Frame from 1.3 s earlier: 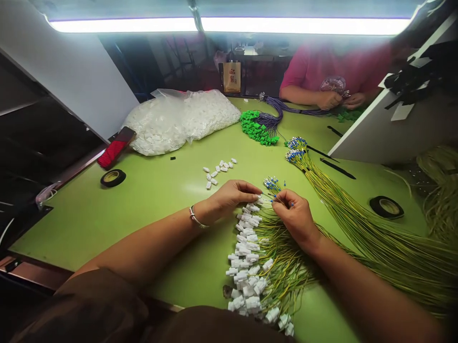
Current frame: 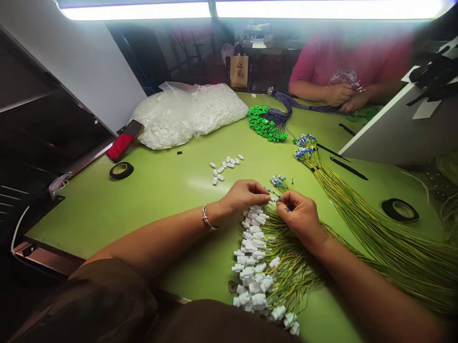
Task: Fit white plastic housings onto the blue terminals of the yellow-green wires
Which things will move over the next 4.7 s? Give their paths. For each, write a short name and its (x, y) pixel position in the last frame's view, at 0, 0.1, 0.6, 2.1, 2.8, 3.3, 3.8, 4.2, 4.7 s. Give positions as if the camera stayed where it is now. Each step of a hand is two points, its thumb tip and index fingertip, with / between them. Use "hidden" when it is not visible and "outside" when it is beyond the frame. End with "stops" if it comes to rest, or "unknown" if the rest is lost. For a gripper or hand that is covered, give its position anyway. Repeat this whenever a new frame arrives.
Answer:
yellow-green wire: (279, 200) (279, 201) (272, 214) hidden hidden hidden hidden hidden hidden
yellow-green wire: hidden hidden (274, 195) (276, 198) (278, 202) (277, 203) (272, 209) hidden hidden
white plastic housing: (273, 198) (273, 198) (262, 213) hidden hidden hidden hidden hidden hidden
white plastic housing: (221, 177) (221, 177) (221, 177) (269, 196) (274, 200) (273, 201) (263, 206) hidden hidden
white plastic housing: (215, 181) (215, 181) (215, 181) (215, 181) (215, 181) (215, 181) (215, 181) (213, 182) (242, 180)
left hand: (276, 200)/(269, 197) (277, 200)/(270, 198) (254, 206)/(263, 209) (271, 197)/(268, 193) (279, 200)/(271, 199) (275, 197)/(268, 195) (272, 208)/(266, 205) (221, 178)/(216, 178) (242, 184)/(243, 182)
right hand: (279, 205)/(280, 207) (278, 205)/(280, 208) (278, 198)/(279, 200) (278, 205)/(279, 215) (276, 203)/(280, 214) (279, 205)/(279, 212) (278, 198)/(280, 207) (279, 201)/(279, 196) (278, 200)/(277, 208)

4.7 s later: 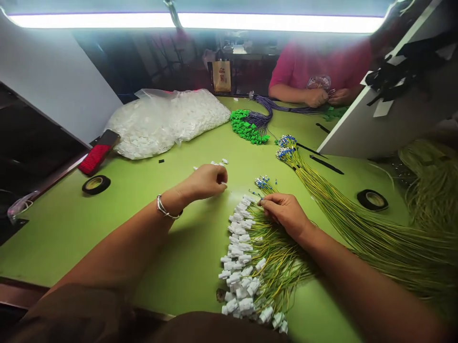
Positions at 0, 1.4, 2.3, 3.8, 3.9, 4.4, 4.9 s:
yellow-green wire: (259, 196) (261, 205) (256, 237) hidden hidden hidden hidden
yellow-green wire: hidden hidden (252, 197) (254, 200) (254, 201) (254, 206) (254, 222)
white plastic housing: (225, 185) (256, 203) (245, 243) hidden hidden hidden hidden
white plastic housing: (197, 179) (197, 179) (197, 179) (243, 196) (243, 197) (249, 207) (244, 219)
left hand: (224, 188)/(226, 187) (260, 203)/(253, 201) (249, 240)/(252, 239) (245, 194)/(243, 192) (246, 195)/(244, 194) (255, 202)/(249, 201) (248, 218)/(246, 216)
right hand: (260, 201)/(260, 209) (262, 210)/(262, 210) (259, 200)/(257, 199) (257, 204)/(255, 207) (257, 204)/(255, 208) (257, 206)/(255, 212) (269, 191)/(271, 191)

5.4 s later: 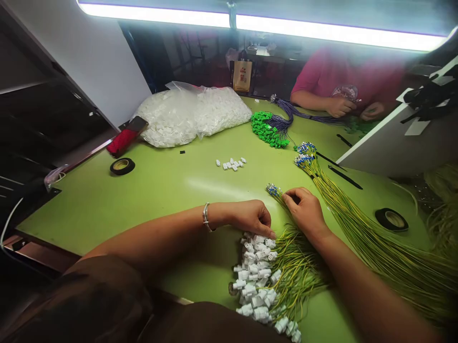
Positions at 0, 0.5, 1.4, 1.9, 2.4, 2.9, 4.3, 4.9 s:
small bunch of yellow-green wires with blue terminals: (276, 193) (273, 195) (280, 191) (290, 186) (285, 188) (281, 190) (284, 189) (286, 192)
white plastic housing: (218, 163) (218, 163) (252, 180) (270, 190) (274, 194) (277, 200) hidden hidden
white plastic housing: hidden hidden hidden (237, 168) (237, 168) (237, 168) (238, 165) (269, 187)
left hand: (276, 240)/(263, 237) (266, 206)/(264, 206) (255, 184)/(254, 179) (272, 188)/(271, 189) (274, 192)/(272, 190) (279, 196)/(273, 191) (241, 168)/(239, 168) (268, 188)/(269, 185)

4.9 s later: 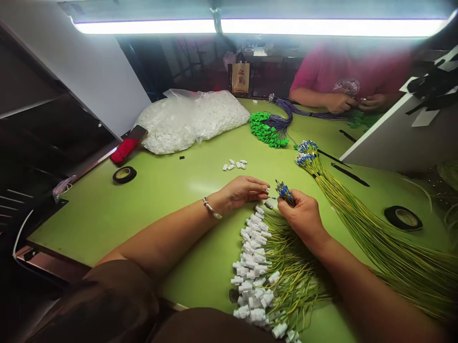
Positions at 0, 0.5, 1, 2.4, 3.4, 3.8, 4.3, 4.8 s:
small bunch of yellow-green wires with blue terminals: (286, 193) (286, 193) (283, 194) (283, 192) (283, 198) (282, 197) (280, 198) (278, 199)
white plastic housing: (267, 190) (269, 194) (273, 199) hidden hidden hidden hidden hidden
white plastic housing: (225, 168) (225, 168) (225, 168) (226, 167) (267, 196) (269, 198) stops
left hand: (267, 191)/(268, 187) (272, 192)/(270, 194) (275, 196)/(270, 199) (224, 168)/(225, 166) (271, 189)/(266, 195) (275, 192)/(267, 200) stops

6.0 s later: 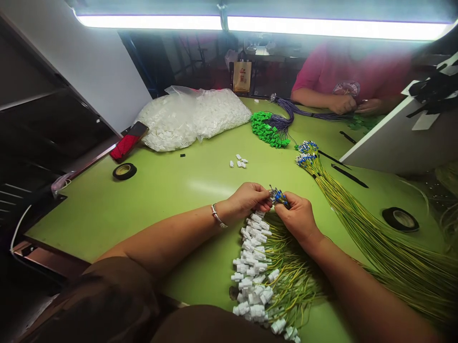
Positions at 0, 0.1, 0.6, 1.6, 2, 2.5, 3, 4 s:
small bunch of yellow-green wires with blue terminals: (279, 197) (278, 198) (289, 187) (284, 192) (289, 188) (291, 190) (285, 193) (285, 195)
white plastic housing: (271, 200) (270, 201) (263, 214) hidden hidden hidden hidden hidden
white plastic housing: (231, 164) (231, 164) (231, 164) (279, 197) (276, 200) (273, 196) (275, 199) (280, 199)
left hand: (276, 193)/(270, 199) (275, 195)/(271, 200) (267, 202)/(261, 202) (283, 199)/(278, 197) (280, 200)/(276, 199) (275, 191)/(272, 192) (279, 196)/(272, 196) (280, 202)/(275, 197)
right hand: (279, 204)/(281, 210) (277, 205)/(280, 211) (282, 195)/(283, 197) (283, 199)/(279, 200) (285, 198)/(284, 201) (287, 200)/(289, 205) (284, 204)/(286, 207) (284, 204)/(284, 206)

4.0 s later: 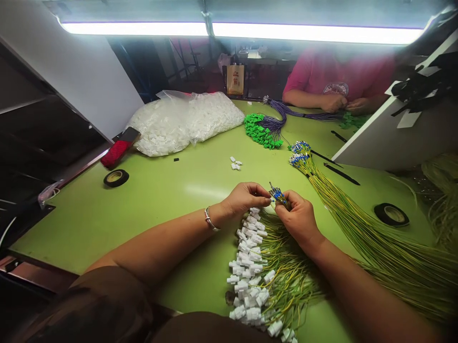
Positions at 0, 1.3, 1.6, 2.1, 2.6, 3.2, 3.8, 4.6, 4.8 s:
white plastic housing: (233, 167) (235, 169) (264, 192) (267, 196) (270, 199) (269, 200) (268, 206) hidden hidden
white plastic housing: (238, 168) (238, 168) (238, 168) (238, 168) (238, 168) (238, 168) (238, 168) (242, 172) (252, 174)
left hand: (273, 203)/(268, 198) (236, 173)/(240, 168) (265, 191)/(264, 189) (268, 193)/(263, 195) (270, 194)/(263, 198) (274, 197)/(265, 200) (275, 198)/(265, 200) (242, 172)/(245, 172) (249, 177)/(251, 175)

